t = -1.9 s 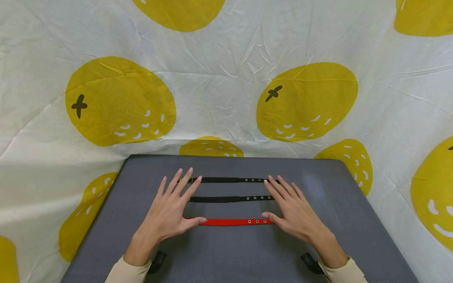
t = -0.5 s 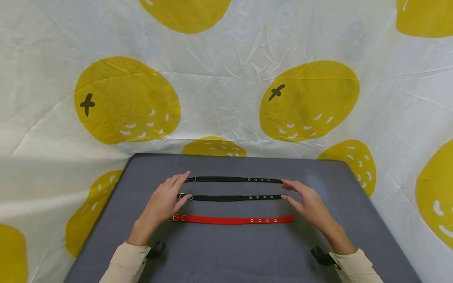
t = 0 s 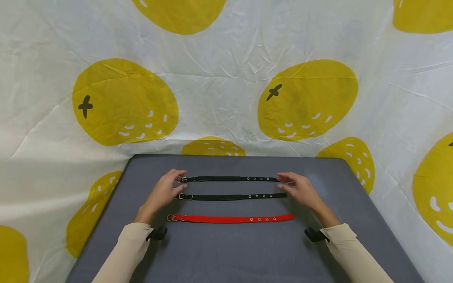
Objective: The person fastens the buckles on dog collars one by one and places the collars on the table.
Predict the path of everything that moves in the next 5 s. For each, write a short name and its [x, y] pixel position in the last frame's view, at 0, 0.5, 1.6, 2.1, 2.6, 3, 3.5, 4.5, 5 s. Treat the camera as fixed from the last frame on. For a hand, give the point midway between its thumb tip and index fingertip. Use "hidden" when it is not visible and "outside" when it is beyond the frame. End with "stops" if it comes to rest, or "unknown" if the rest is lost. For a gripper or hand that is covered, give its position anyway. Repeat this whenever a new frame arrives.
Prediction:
left hand: [190, 180] [189, 180] [188, 183] [188, 182] [188, 183] [189, 180] [191, 177] [196, 169] [196, 168]
right hand: [283, 182] [282, 180] [280, 182] [281, 182] [283, 180] [286, 178] [284, 176] [280, 172] [278, 170]

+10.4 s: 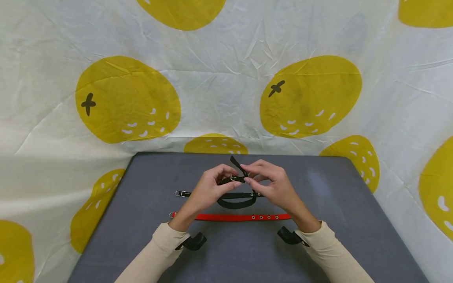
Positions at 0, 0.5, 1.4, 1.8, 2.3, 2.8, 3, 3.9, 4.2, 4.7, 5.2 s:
black dog collar: [236, 186] [235, 188] [235, 189] [234, 188] [235, 186] [240, 193] [240, 191] [243, 190] [245, 192] [243, 189] [242, 188]
right hand: [249, 177] [251, 178] [256, 176] [254, 176] [254, 174] [253, 187] [253, 185] stops

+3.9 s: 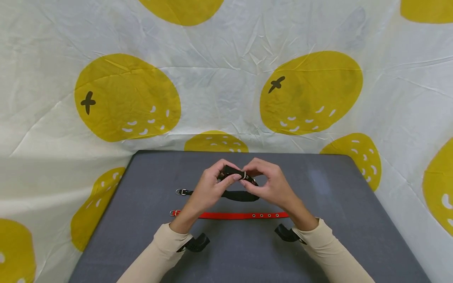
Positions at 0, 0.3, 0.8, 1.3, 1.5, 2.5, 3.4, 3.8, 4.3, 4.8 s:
left hand: [244, 175] [243, 174] [238, 170] [238, 171] [241, 175] [235, 170] [243, 177] stops

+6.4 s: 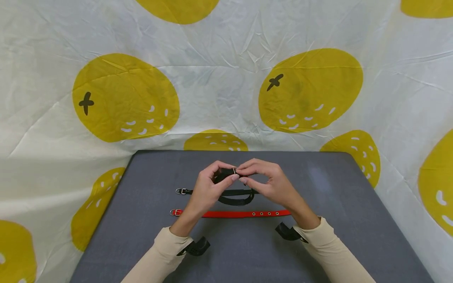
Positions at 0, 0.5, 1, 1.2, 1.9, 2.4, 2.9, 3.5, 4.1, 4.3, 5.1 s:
black dog collar: [234, 186] [234, 185] [236, 186] [237, 184] [247, 189] [239, 187] [243, 186] [239, 191] [236, 198] [234, 200] [221, 213]
left hand: [241, 174] [235, 169] [240, 174] [238, 174] [242, 176] [237, 171] [235, 172] [232, 177] [227, 186] [225, 188] [213, 200]
right hand: [245, 179] [245, 176] [243, 176] [244, 176] [249, 174] [249, 173] [251, 173] [250, 178] [253, 184] [252, 187] [238, 200]

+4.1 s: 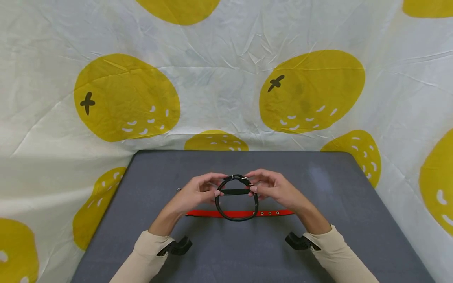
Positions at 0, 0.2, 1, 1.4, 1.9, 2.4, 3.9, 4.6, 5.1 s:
black dog collar: [236, 197] [234, 199] [221, 212] [214, 218] [208, 226] [204, 236] [199, 248] stops
left hand: [228, 185] [226, 187] [213, 199] [207, 206] [202, 214] [198, 224] [192, 217] [197, 181] [197, 176]
right hand: [254, 183] [252, 186] [239, 199] [231, 205] [224, 214] [220, 225] [237, 215] [262, 192] [276, 179]

